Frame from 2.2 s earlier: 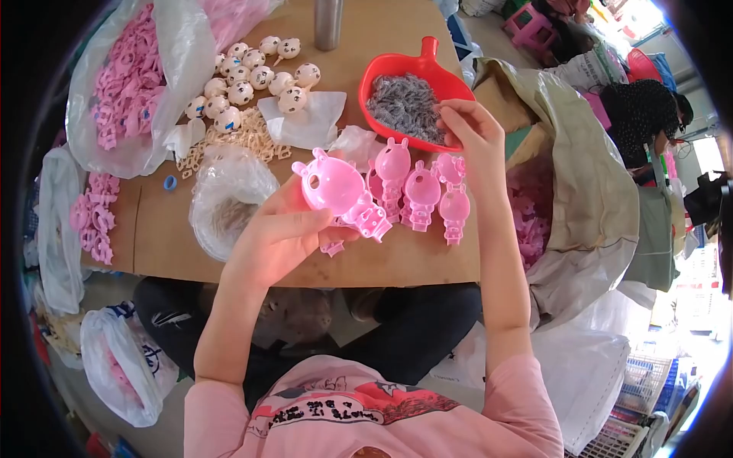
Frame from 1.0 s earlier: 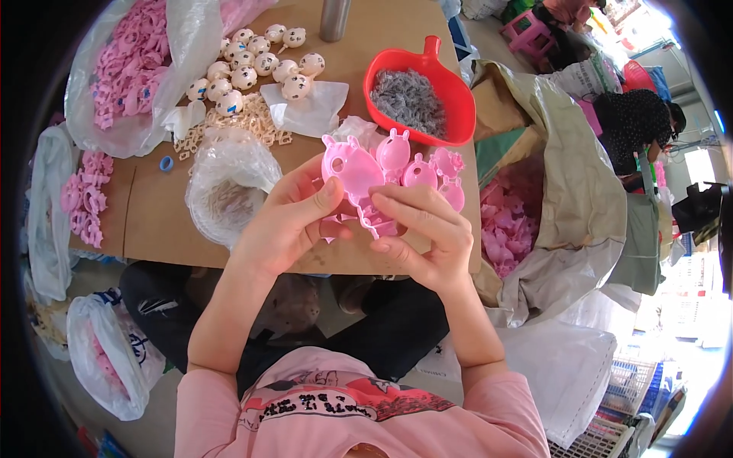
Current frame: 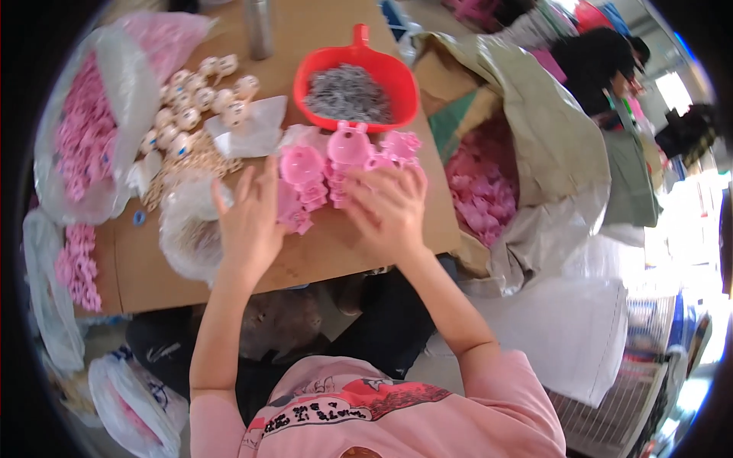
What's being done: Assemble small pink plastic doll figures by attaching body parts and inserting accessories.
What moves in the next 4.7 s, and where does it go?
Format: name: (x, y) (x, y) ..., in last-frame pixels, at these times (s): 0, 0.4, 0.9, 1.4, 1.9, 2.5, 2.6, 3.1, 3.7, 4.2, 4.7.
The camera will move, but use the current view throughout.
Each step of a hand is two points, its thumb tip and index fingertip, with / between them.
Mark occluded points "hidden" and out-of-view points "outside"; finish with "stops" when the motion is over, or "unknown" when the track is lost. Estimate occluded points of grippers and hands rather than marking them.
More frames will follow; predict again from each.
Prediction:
pink plastic doll shell: hidden hidden (483, 159) (401, 208) (425, 181) (319, 195) (312, 198) (289, 176) (281, 179) (293, 189) (300, 198)
pink plastic doll shell: hidden hidden (470, 161) (398, 231) (354, 209) (290, 192) (281, 196) (253, 177) (239, 182) (251, 193) (260, 201)
left hand: (277, 224)/(270, 156) (300, 213)/(293, 150) (353, 229)/(358, 175) (414, 251)/(397, 176) (341, 203)/(360, 181) (295, 193)/(313, 161) (290, 199)/(304, 163) (251, 175)/(277, 152) (234, 183)/(267, 153) (252, 200)/(279, 161) (270, 210)/(286, 171)
right hand: (352, 202)/(354, 187) (456, 180)/(463, 162) (475, 156)/(492, 148) (400, 242)/(403, 175) (432, 220)/(447, 186) (362, 91)/(365, 88) (348, 92)/(360, 90) (361, 96)/(366, 89) (330, 178)/(323, 162) (323, 222)/(317, 214) (338, 237)/(329, 229)

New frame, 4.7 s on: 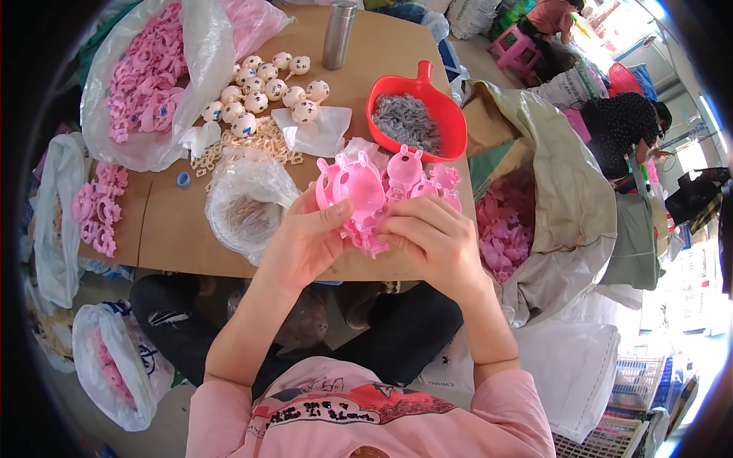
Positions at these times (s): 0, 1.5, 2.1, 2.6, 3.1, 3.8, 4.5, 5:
pink plastic doll shell: (363, 198) (353, 217) (452, 195) (453, 213) stops
pink plastic doll shell: (332, 191) (343, 242) (337, 223) (334, 225) (349, 235) (345, 217) (369, 228) (387, 233)
left hand: (345, 200)/(357, 172) (329, 210)/(353, 201) (344, 215)/(356, 199) (334, 217)/(347, 204) (331, 212)/(353, 207) (316, 194)/(349, 189) (333, 203)/(369, 204) (355, 213)/(390, 210)
right hand: (393, 237)/(391, 228) (367, 270)/(373, 237) (458, 234)/(467, 210) (465, 246)/(458, 230) (432, 132)/(437, 129) (429, 162)/(425, 150) (394, 262)/(394, 253) (395, 280)/(402, 256)

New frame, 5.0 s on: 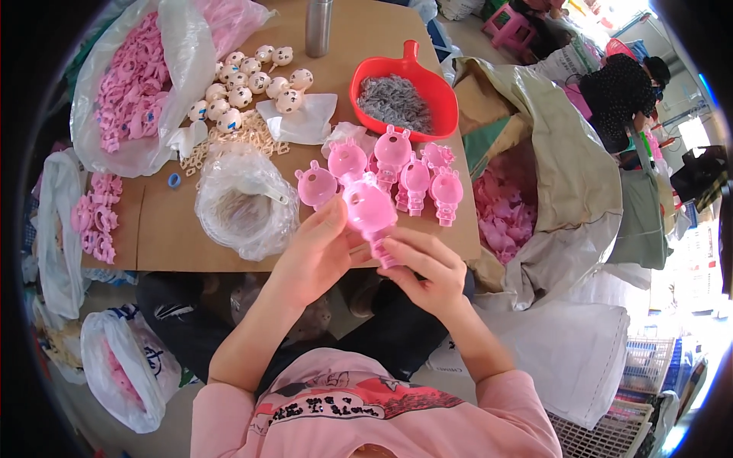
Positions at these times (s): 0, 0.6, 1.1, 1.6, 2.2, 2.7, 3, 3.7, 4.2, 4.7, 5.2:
pink plastic doll shell: (372, 218) (422, 181) stops
pink plastic doll shell: hidden hidden hidden (459, 215) (315, 195) (317, 194) (307, 192) (324, 203) (327, 228) (356, 240) (334, 264)
small metal spring: hidden hidden hidden hidden hidden hidden hidden (375, 186) (386, 182) (370, 203) (362, 214)
left hand: (334, 199)/(374, 193) (352, 227)/(373, 220) (349, 231)/(367, 223) (422, 269)/(401, 185) (304, 202)/(301, 162) (293, 193)/(300, 164) (275, 185)/(299, 164) (353, 206)/(330, 183) (318, 187)/(351, 193) (357, 209)/(354, 203) (343, 202)/(346, 234)
right hand: (385, 266)/(388, 240) (433, 212)/(441, 191) (475, 223)/(478, 211) (477, 191)/(479, 180) (417, 109)/(422, 107) (413, 117)/(420, 111) (423, 99)/(424, 96) (387, 184)/(381, 185) (401, 180)/(399, 177) (381, 195)/(381, 192) (381, 207)/(378, 196)

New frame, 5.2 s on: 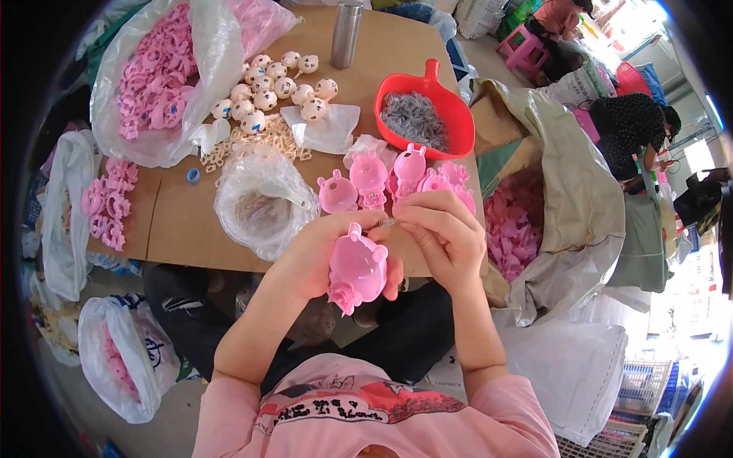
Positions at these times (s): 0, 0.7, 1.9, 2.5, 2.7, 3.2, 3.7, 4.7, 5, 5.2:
pink plastic doll shell: (356, 269) (360, 225) (318, 240) (343, 199) stops
pink plastic doll shell: hidden hidden hidden hidden hidden hidden (528, 195) (368, 246) (370, 257) (367, 255)
pink plastic doll shell: hidden hidden hidden hidden hidden hidden (547, 194) (417, 243) (405, 242) (411, 245)
small metal spring: (387, 223) (372, 257) hidden hidden hidden hidden hidden hidden hidden hidden
small metal spring: hidden hidden hidden hidden hidden hidden (359, 220) (369, 234) (368, 248) (368, 257)
left hand: (371, 210)/(372, 241) (337, 182)/(361, 184) (267, 215)/(290, 210) (297, 219)/(304, 220) (320, 221)/(325, 222) (335, 235)/(338, 237) (351, 228)/(354, 230) (359, 240)/(365, 240) (364, 251)/(365, 257) (367, 259)/(366, 262)
right hand: (405, 218)/(404, 208) (380, 263)/(378, 252) (338, 266)/(332, 257) (393, 215)/(405, 196) (500, 214)/(506, 205) (505, 242)/(502, 236) (537, 204)/(545, 183) (430, 233)/(429, 226) (426, 243)/(427, 236) (417, 280)/(416, 269)

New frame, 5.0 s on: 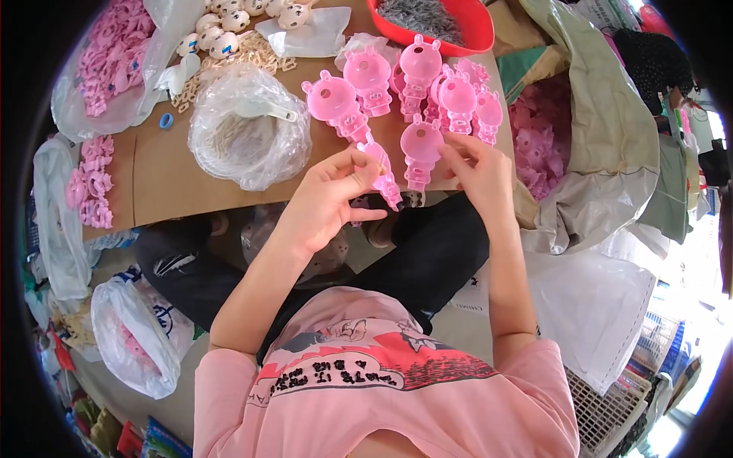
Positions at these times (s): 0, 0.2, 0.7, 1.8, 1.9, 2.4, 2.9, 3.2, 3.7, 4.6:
pink plastic doll shell: (379, 169) (374, 166) (387, 155) stops
pink plastic doll shell: hidden hidden hidden hidden hidden (368, 274) (371, 169) (369, 164) (355, 154) (363, 71)
small metal spring: (374, 157) (374, 169) (375, 199) hidden hidden hidden hidden hidden hidden hidden
left hand: (370, 162)/(372, 169) (375, 171)/(374, 175) (363, 206)/(366, 209) (324, 283)/(329, 285) (316, 281)/(321, 283) (329, 254)/(343, 241) (344, 170)/(373, 139) (332, 159)/(359, 130) (324, 156)/(341, 121) (363, 166)/(362, 167)
right hand: (446, 150)/(447, 142) (438, 194)/(436, 182) (392, 199)/(392, 176) (345, 220)/(343, 217) (347, 220)/(346, 218) (377, 273)/(378, 266) (404, 176)/(404, 154) (387, 205)/(386, 181) (382, 198)/(380, 168) (421, 44)/(424, 40)

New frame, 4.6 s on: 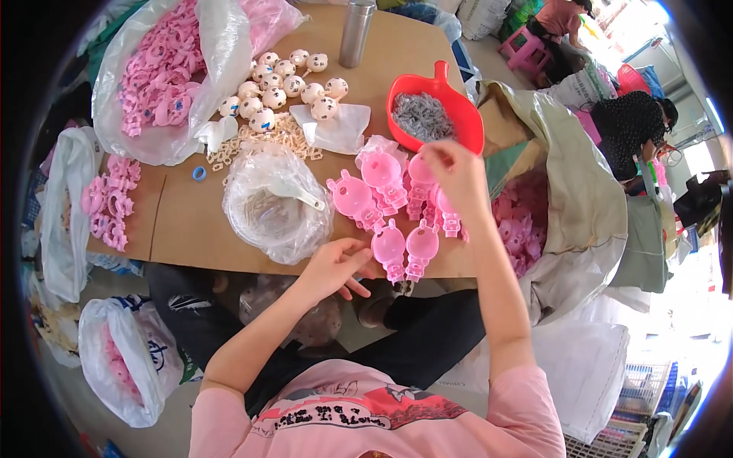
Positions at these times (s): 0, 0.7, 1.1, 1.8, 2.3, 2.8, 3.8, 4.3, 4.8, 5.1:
pink plastic doll shell: (389, 248) (390, 271) (363, 253) (367, 242) (370, 242) (366, 237) (363, 231) (377, 177) (387, 177) (387, 177)
left hand: (370, 254)/(367, 255) (377, 267)/(374, 266) (358, 256)/(372, 231) (373, 258)/(360, 209) (378, 274)/(360, 211) (369, 263)/(354, 207) (347, 235)/(352, 210) (356, 255)/(373, 242) (400, 266)/(394, 240) (419, 247)/(411, 232)
right hand: (424, 153)/(427, 148) (434, 119)/(439, 120) (424, 247)/(420, 236) (399, 277)/(394, 267) (397, 274)/(394, 264) (401, 280)/(399, 260) (391, 283)/(391, 260) (398, 225)/(395, 216) (448, 161)/(448, 150) (450, 147)/(450, 140)

